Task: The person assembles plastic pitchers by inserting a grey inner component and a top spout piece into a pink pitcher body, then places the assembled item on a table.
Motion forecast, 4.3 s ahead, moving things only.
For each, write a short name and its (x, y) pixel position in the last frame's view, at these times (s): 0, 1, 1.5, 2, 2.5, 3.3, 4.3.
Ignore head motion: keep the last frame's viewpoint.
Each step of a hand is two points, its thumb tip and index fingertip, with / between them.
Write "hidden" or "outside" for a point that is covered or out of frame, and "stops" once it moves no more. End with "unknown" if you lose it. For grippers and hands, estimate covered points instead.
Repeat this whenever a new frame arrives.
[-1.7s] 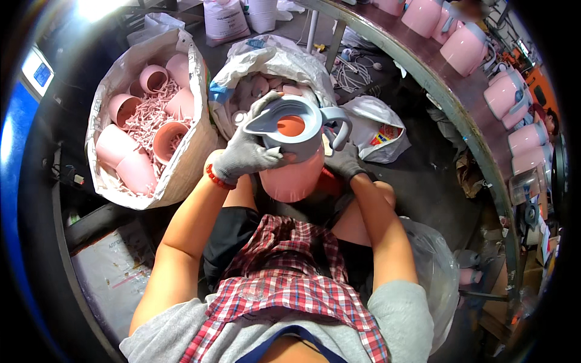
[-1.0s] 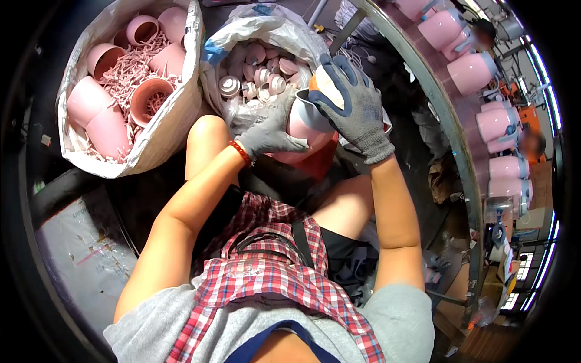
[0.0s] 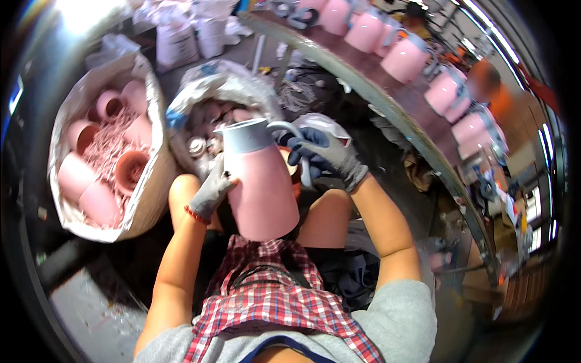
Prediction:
pink pitcher with grey top: (260, 181) (378, 50) stops
left hand: (238, 177)/(234, 146) (260, 199)/(260, 202) (260, 223)/(252, 215) (258, 225)/(249, 218) stops
right hand: (301, 144)/(290, 137) (416, 93)/(422, 96) (428, 128)/(436, 135) stops

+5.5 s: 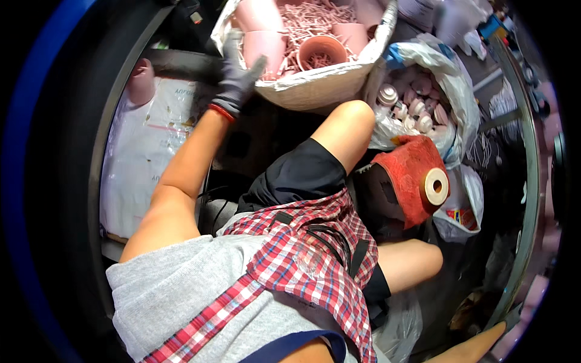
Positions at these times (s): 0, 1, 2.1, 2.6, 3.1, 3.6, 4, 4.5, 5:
pink pitcher body: (140, 82) (202, 85) (350, 234) (317, 185) (387, 233) (389, 244) (379, 232) (399, 227) (386, 233)
small pink plastic sprue: hidden hidden (366, 182) (475, 224) hidden hidden hidden hidden hidden
left hand: (261, 58)/(237, 36) (218, 103)/(208, 88) (339, 156)/(368, 158) (309, 125)/(292, 139) (370, 138)/(366, 155) (377, 134)/(387, 154) (363, 122)/(377, 144) (352, 164)/(384, 160) (332, 237)/(409, 184)
right hand: (521, 304)/(518, 310) (528, 294)/(528, 290) (354, 200)/(371, 199) (478, 243)/(467, 242) (512, 227)/(505, 220) (362, 323)/(367, 326) (374, 312)/(384, 311) (350, 307)/(361, 303) (429, 328)/(438, 319)

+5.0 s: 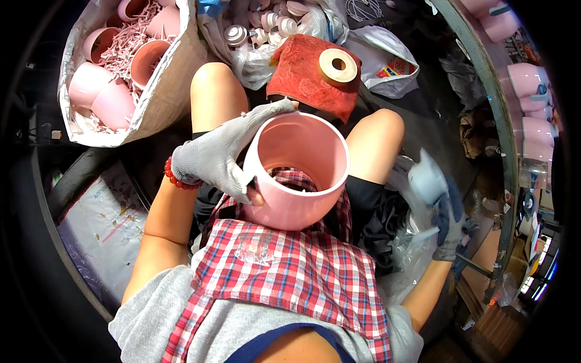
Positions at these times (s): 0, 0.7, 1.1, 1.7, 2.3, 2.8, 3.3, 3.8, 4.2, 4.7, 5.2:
round wooden block with hole: (338, 66) (338, 66) (338, 66) (338, 66) (338, 66) (338, 66) (338, 66) (338, 66) (349, 64) (419, 51) (349, 14)
pink pitcher body: (294, 174) (295, 190) (295, 194) (287, 202) (281, 199) (283, 200) (285, 211) (288, 211) (286, 192) (340, 75) (327, 72)
grey spout top with handle: (427, 181) (319, 132) (315, 139) (309, 143) (291, 148) (299, 150) (300, 158) (304, 157) (290, 127) (360, 21) (335, 42)
left hand: (257, 215)/(289, 105) (273, 223)/(295, 113) (271, 221)/(297, 126) (298, 181)/(318, 97) (278, 178)/(296, 113) (288, 189)/(300, 111) (288, 201)/(308, 117) (291, 198)/(312, 118) (270, 184)/(275, 66) (347, 65)/outside (327, 90)/(301, 9)
right hand: (444, 197)/(446, 182) (367, 166)/(370, 100) (360, 169)/(362, 104) (350, 163)/(345, 107) (321, 165)/(324, 120) (334, 167)/(330, 120) (338, 179)/(336, 127) (340, 179)/(339, 127) (335, 73)/(351, 40) (397, 49)/(412, 33) (336, 27)/outside

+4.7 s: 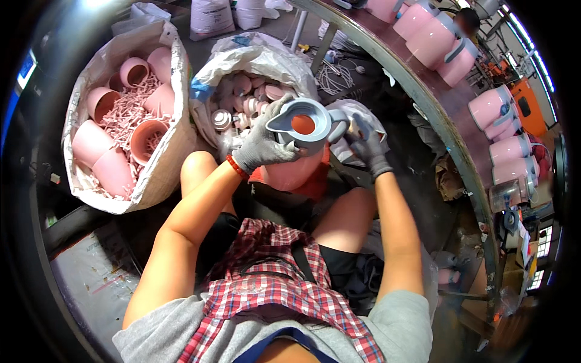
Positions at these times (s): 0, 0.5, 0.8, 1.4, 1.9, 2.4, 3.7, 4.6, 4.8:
round wooden block with hole: (357, 127) (293, 119) (303, 111) (301, 142) (301, 146) stops
pink pitcher body: (293, 163) (288, 162) (290, 158) (264, 171) (314, 146) (413, 49) (454, 83) stops
grey spout top with handle: (302, 125) (292, 141) (297, 132) (248, 114) (322, 83) (442, 22) (469, 70) stops
left hand: (297, 156)/(284, 98) (286, 175)/(266, 114) (291, 165)/(273, 118) (247, 162)/(242, 128) (261, 150)/(265, 125) (281, 173)/(286, 163) (287, 193)/(288, 199) (277, 212)/(270, 209) (277, 212)/(271, 209)
right hand: (338, 131)/(350, 114) (288, 131)/(293, 92) (303, 112)/(309, 82) (299, 140)/(312, 121) (377, 115)/(371, 111) (439, 39)/(437, 42) (406, 90)/(409, 80) (350, 134)/(345, 133) (349, 134)/(344, 133)

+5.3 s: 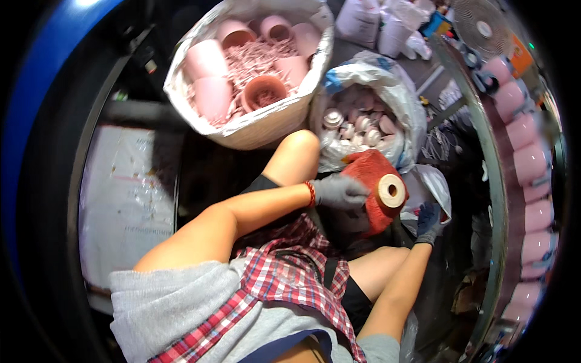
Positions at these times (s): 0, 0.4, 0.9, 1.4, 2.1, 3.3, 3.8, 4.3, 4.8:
pink pitcher body: hidden hidden (148, 153) (165, 135) (290, 233) (295, 232) (307, 227) (335, 244) (323, 259)
grey spout top with handle: hidden hidden hidden hidden hidden hidden hidden (386, 325) (365, 234)
left hand: (355, 202)/(358, 199) (195, 114)/(169, 98) (138, 154)/(124, 145) (149, 122)/(150, 104) (296, 222)/(311, 204) (315, 167)/(330, 171) (292, 199)/(327, 174) (312, 251)/(358, 195) (313, 280)/(360, 202)
right hand: (436, 205)/(431, 200) (442, 207)/(436, 202) (443, 210)/(436, 204) (439, 176)/(432, 163) (307, 244)/(316, 230) (336, 340)/(340, 343) (317, 336)/(321, 338) (391, 340)/(400, 337) (403, 263)/(408, 240)

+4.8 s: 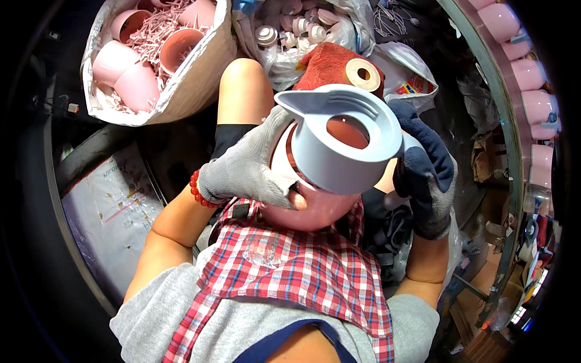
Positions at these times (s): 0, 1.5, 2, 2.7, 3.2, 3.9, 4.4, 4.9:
round wooden block with hole: (362, 75) (362, 75) (355, 70) hidden (370, 22) (368, 78) hidden hidden
pink pitcher body: (307, 189) (306, 195) (306, 146) (350, 80) (346, 78) (321, 92) (334, 158) (352, 158)
grey spout top with handle: (345, 134) (333, 136) (299, 79) (369, 45) (360, 53) (317, 21) (349, 88) (383, 82)
left hand: (305, 220)/(319, 101) (318, 174)/(335, 96) (295, 107)/(287, 41) (367, 73)/(366, 22) (349, 89)/(341, 32) (310, 77)/(296, 28) (338, 136)/(343, 81) (302, 119)/(302, 56)
right hand: (408, 153)/(400, 122) (381, 150)/(376, 129) (340, 82)/(359, 54) unknown

